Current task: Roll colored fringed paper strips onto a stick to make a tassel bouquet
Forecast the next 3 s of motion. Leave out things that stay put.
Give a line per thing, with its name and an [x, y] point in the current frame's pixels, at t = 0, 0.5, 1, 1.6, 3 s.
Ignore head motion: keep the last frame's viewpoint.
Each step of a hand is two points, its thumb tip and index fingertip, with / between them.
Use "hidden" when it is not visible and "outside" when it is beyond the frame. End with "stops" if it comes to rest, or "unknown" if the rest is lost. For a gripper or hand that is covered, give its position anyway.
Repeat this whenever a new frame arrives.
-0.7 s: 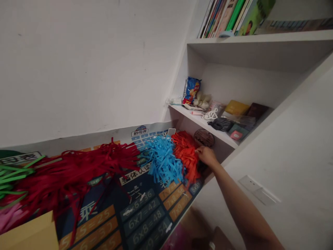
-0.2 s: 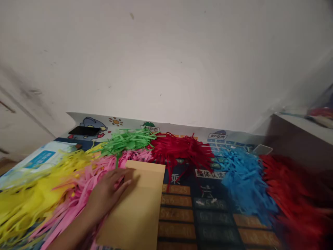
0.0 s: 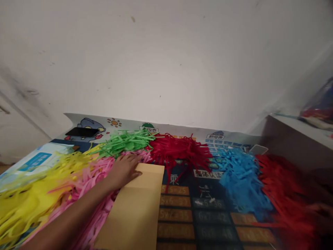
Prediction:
tan paper envelope: [134, 206] [194, 138] [216, 143] stops
orange fringed paper strip: [295, 213] [295, 224] [296, 209] [303, 216] [283, 180]
left hand: [138, 173]/[141, 161] [182, 126]/[178, 123] [273, 190]/[277, 181] [309, 215]/[296, 208] [267, 151]/[283, 155]

